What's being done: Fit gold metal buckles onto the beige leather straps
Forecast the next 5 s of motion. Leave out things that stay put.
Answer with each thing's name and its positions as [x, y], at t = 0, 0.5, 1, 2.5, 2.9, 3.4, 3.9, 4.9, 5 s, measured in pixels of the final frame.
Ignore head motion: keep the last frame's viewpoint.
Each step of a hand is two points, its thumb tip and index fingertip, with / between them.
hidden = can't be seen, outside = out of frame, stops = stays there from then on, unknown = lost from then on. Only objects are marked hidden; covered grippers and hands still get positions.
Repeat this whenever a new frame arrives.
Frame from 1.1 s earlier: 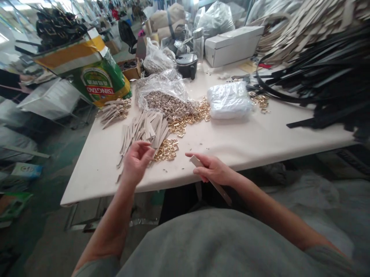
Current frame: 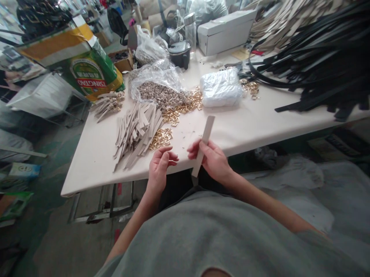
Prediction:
beige leather strap: [203, 146] [209, 148] [197, 161] [235, 144] [234, 144] [211, 145] [198, 167] [200, 171] [200, 171]
small beige keeper loop: hidden hidden hidden [185, 105] [187, 104] [195, 139] [194, 165] hidden hidden
left hand: [168, 152]/[171, 149] [193, 164]/[191, 161] [189, 161]/[187, 155] [187, 107]/[188, 107] [190, 105]/[188, 107] [195, 137]/[191, 136] [199, 167]/[195, 166] [168, 149]/[167, 143] [168, 146]/[168, 144]
right hand: [198, 141]/[194, 146] [231, 125]/[221, 120] [193, 165]/[188, 158] [214, 137]/[214, 141] [215, 136]/[214, 140] [200, 139]/[200, 144] [200, 165]/[193, 156] [196, 169]/[199, 175] [196, 169]/[199, 174]

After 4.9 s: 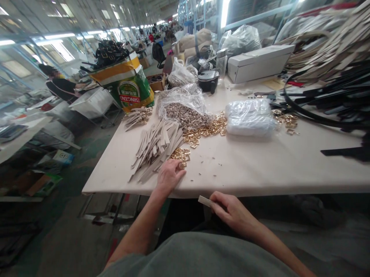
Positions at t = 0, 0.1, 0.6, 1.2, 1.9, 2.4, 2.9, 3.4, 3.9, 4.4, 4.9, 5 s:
beige leather strap: [215, 206] [216, 206] [221, 192] [215, 178] [221, 189] [216, 197] [213, 182] [211, 180] [205, 177] [202, 170] [205, 186] [204, 186]
gold metal buckle: hidden [184, 164] [183, 155] [200, 162] [203, 164] [206, 170] [207, 172] [206, 175] [202, 173] [205, 170] [207, 181] [206, 181]
left hand: [183, 170]/[183, 164] [183, 168]/[184, 165] [184, 156]/[187, 156] [201, 166]/[201, 158] [203, 167]/[203, 161] [203, 172]/[205, 168] [209, 175]/[209, 169] [208, 176]/[206, 173] [201, 171]/[198, 168] [204, 173]/[205, 168] [205, 185]/[208, 177] [207, 184]/[208, 177]
right hand: [210, 203]/[213, 210] [211, 202]/[213, 210] [217, 189]/[218, 196] [204, 167]/[206, 171] [214, 171]/[208, 179] [211, 174]/[205, 182] [210, 174]/[207, 183] [207, 178]/[208, 189] [208, 182]/[210, 191] [205, 175]/[207, 181] [209, 186]/[216, 195] [209, 185]/[214, 192]

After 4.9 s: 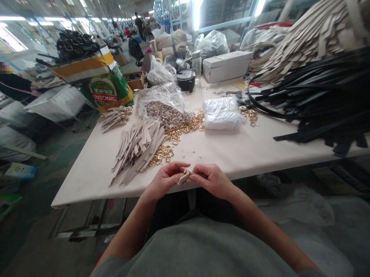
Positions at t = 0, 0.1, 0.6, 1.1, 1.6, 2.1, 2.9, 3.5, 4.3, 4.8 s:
beige leather strap: [186, 177] [185, 177] [184, 156] [191, 151] [212, 131] [207, 136] [184, 139] [186, 145] [184, 143] [177, 150]
small beige keeper loop: hidden hidden [190, 146] [192, 144] [211, 139] [208, 139] [187, 146] [187, 152] [187, 149] [185, 157]
gold metal buckle: [187, 172] [187, 173] [181, 165] [192, 158] [208, 148] [210, 149] hidden hidden hidden hidden
small beige keeper loop: hidden hidden hidden hidden hidden [167, 125] [185, 154] [187, 157] [189, 158] [189, 160]
left hand: [185, 175]/[188, 168] [187, 175]/[189, 169] [183, 159]/[183, 159] [191, 160]/[190, 159] [181, 142]/[183, 142] [166, 127]/[167, 127] [183, 154]/[183, 155] [188, 161]/[185, 158] [191, 160]/[189, 161] [185, 157]/[182, 156]
right hand: [189, 176]/[196, 183] [189, 176]/[194, 181] [191, 157]/[192, 154] [190, 159]/[186, 156] [205, 149]/[202, 151] [208, 148]/[208, 154] [191, 157]/[191, 162] [190, 164]/[190, 169] [189, 160]/[189, 164] [190, 163]/[192, 169]

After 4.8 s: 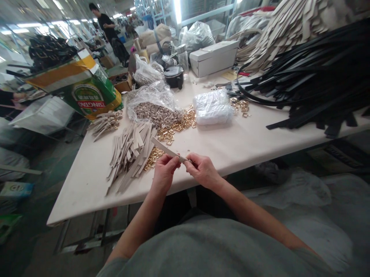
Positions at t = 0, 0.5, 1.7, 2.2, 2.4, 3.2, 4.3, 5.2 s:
beige leather strap: [170, 152] [168, 157] [166, 165] [169, 169] [159, 168] hidden hidden hidden
beige leather strap: hidden hidden hidden hidden hidden [129, 139] [142, 132] [177, 175]
small beige keeper loop: [179, 158] [181, 161] [181, 167] [182, 172] [173, 172] hidden hidden hidden
gold metal buckle: hidden hidden [190, 168] [182, 170] [179, 171] hidden hidden hidden
small beige keeper loop: [183, 160] [184, 163] [183, 168] [184, 173] [175, 172] hidden hidden hidden
left hand: [178, 157]/[176, 157] [183, 163]/[180, 159] [179, 169]/[179, 164] [182, 175]/[184, 169] [164, 171]/[166, 167] [130, 146]/[126, 143] [140, 153]/[136, 153] [163, 169]/[162, 166]
right hand: [185, 163]/[187, 169] [185, 165]/[187, 171] [184, 168]/[189, 175] [182, 175]/[188, 184] [183, 171]/[181, 168] [197, 159]/[193, 159] [189, 160]/[186, 156] [185, 169]/[184, 173]

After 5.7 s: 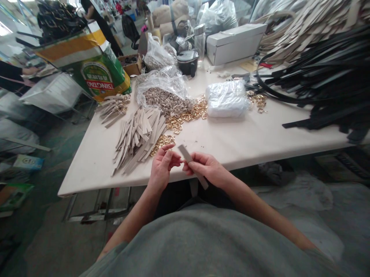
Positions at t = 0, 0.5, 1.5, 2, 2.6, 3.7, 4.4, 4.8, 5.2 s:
beige leather strap: [193, 166] [204, 153] [191, 162] [199, 156] [206, 151] [235, 157] [212, 155] [198, 164] [196, 160]
small beige keeper loop: hidden hidden hidden hidden hidden [187, 124] [190, 148] [191, 163] [193, 160]
left hand: [171, 151]/[174, 146] [190, 164]/[196, 168] [188, 164]/[187, 156] [187, 157]/[185, 159] [202, 147]/[200, 154] [191, 121]/[183, 124] [189, 146]/[186, 146] [194, 163]/[189, 160] [197, 162]/[194, 164]
right hand: [186, 162]/[186, 165] [221, 133]/[223, 122] [190, 162]/[193, 166] [200, 156]/[202, 160] [203, 150]/[203, 152] [215, 143]/[215, 148] [197, 151]/[198, 156] [196, 162]/[192, 162] [195, 160]/[193, 161]

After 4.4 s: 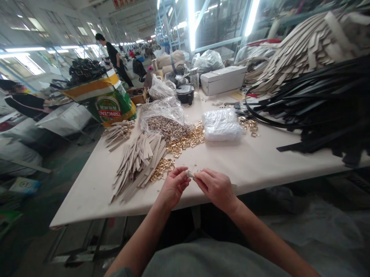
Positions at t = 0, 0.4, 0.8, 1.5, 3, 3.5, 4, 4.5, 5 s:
beige leather strap: [211, 181] [197, 190] [196, 187] [219, 170] [205, 179] [202, 175] [200, 176] [197, 176] [196, 176]
small beige keeper loop: [188, 174] [191, 190] [192, 186] [215, 165] hidden hidden hidden hidden hidden
gold metal buckle: hidden hidden hidden hidden [180, 162] [185, 168] [191, 170] [194, 174] [196, 173]
handful of gold buckles: [180, 146] [180, 146] [180, 146] [185, 141] [189, 157] stops
left hand: [187, 172]/[185, 171] [193, 190]/[189, 186] [196, 188]/[194, 191] [187, 142]/[180, 136] [178, 161]/[177, 161] [182, 165]/[178, 168] [191, 173]/[185, 169] [192, 174]/[190, 174] [195, 182]/[195, 179]
right hand: [196, 177]/[197, 182] [195, 189]/[192, 189] [194, 187]/[192, 187] [215, 167]/[214, 172] [197, 167]/[196, 173] [196, 170]/[191, 167] [195, 173]/[191, 172] [191, 178]/[193, 182] [194, 175]/[198, 187]

